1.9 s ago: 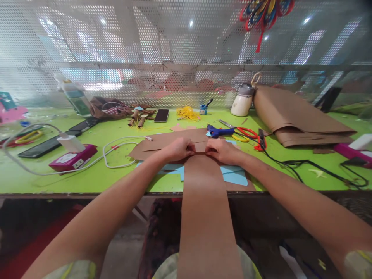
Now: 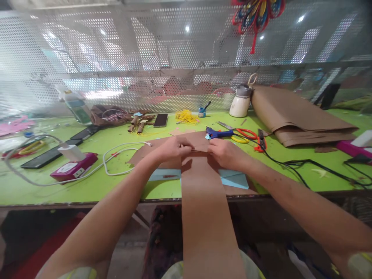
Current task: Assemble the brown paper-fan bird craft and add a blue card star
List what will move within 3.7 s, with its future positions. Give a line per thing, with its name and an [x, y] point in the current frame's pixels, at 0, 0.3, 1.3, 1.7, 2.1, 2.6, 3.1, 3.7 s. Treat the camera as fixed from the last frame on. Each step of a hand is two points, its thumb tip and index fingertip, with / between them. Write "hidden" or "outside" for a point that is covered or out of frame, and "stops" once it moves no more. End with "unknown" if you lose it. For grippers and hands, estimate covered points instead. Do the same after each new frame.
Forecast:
long brown paper strip: [206, 209] [206, 208] [212, 207] [220, 206] [224, 206] [223, 205] [218, 203] [230, 195]
left hand: [191, 150]/[192, 154] [197, 151]/[190, 161] [201, 155]/[200, 159] [202, 153]/[202, 157] [201, 155]/[199, 162] [198, 152]/[189, 161] [193, 154]/[187, 159] [206, 160]/[203, 165]
right hand: [212, 152]/[211, 156] [208, 151]/[208, 157] [202, 153]/[205, 156] [205, 151]/[207, 152] [207, 148]/[207, 151] [208, 145]/[211, 149] [210, 143]/[210, 147] [212, 159]/[206, 156]

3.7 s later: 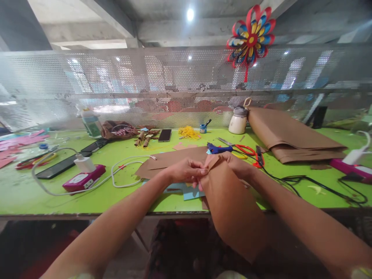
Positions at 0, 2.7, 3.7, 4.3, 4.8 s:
long brown paper strip: [232, 208] [254, 201] [224, 219] [225, 217] [226, 216]
left hand: [209, 173]/[207, 179] [195, 174]/[194, 174] [203, 167]/[195, 177] [203, 165]/[202, 172] [203, 165]/[201, 171]
right hand: [215, 172]/[209, 170] [208, 172]/[209, 173] [213, 165]/[204, 165] [213, 170]/[205, 162] [208, 164]/[209, 164]

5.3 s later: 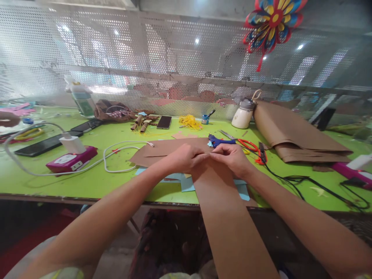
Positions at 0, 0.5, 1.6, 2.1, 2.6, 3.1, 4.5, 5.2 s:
long brown paper strip: [227, 212] [227, 213] [232, 214] [225, 202] [218, 201] [203, 215] [201, 226] [201, 223]
left hand: [208, 157]/[202, 163] [206, 159]/[199, 166] [201, 156]/[193, 166] [201, 151]/[196, 162] [212, 168]/[210, 172] [204, 160]/[201, 165] [185, 164]/[187, 165] [189, 163]/[191, 165]
right hand: [210, 156]/[212, 157] [212, 155]/[212, 156] [217, 147]/[217, 151] [221, 143]/[213, 138] [217, 153]/[210, 156] [206, 161]/[208, 165] [210, 166]/[213, 167] [210, 166]/[211, 168]

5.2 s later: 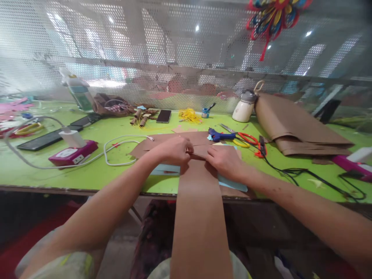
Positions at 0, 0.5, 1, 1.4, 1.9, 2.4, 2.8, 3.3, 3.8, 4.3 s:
long brown paper strip: [200, 212] [212, 205] [211, 205] [217, 205] [223, 208] [220, 205] [219, 205] [218, 205] [214, 206] [223, 203]
left hand: [188, 156]/[190, 158] [201, 148]/[199, 157] [206, 149]/[199, 157] [207, 149]/[201, 157] [205, 150]/[198, 157] [202, 152]/[198, 161] [204, 153]/[195, 161] [206, 151]/[202, 157] [200, 152]/[193, 159] [206, 151]/[198, 157]
right hand: [209, 159]/[210, 161] [210, 150]/[210, 155] [209, 153]/[205, 144] [208, 147]/[209, 149] [207, 150]/[205, 150] [211, 149]/[210, 151] [207, 151]/[209, 154] [209, 149]/[210, 153] [213, 146]/[209, 148] [214, 154]/[207, 147]

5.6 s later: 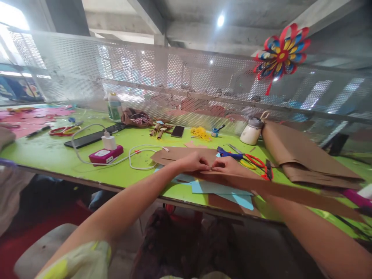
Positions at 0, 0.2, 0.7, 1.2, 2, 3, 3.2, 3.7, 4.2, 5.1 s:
long brown paper strip: [273, 190] [228, 220] [217, 226] [215, 227] [215, 227] [213, 217] [214, 217] [216, 215] [231, 209] [237, 211]
left hand: [211, 170]/[208, 172] [211, 169]/[208, 171] [208, 171]/[209, 173] [202, 171]/[208, 174] [209, 174]/[208, 176] [214, 166]/[212, 170] [214, 166]/[214, 170] [216, 165]/[219, 167] [214, 164]/[209, 169] [216, 164]/[214, 169]

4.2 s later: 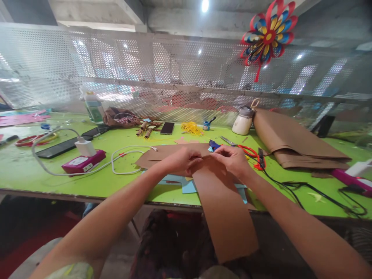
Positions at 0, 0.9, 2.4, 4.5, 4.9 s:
long brown paper strip: [224, 208] [230, 209] [232, 216] [207, 197] [213, 208]
right hand: [212, 155]/[214, 158] [213, 156]/[210, 158] [211, 156]/[211, 158] [211, 162]/[208, 165] [204, 164]/[206, 168]

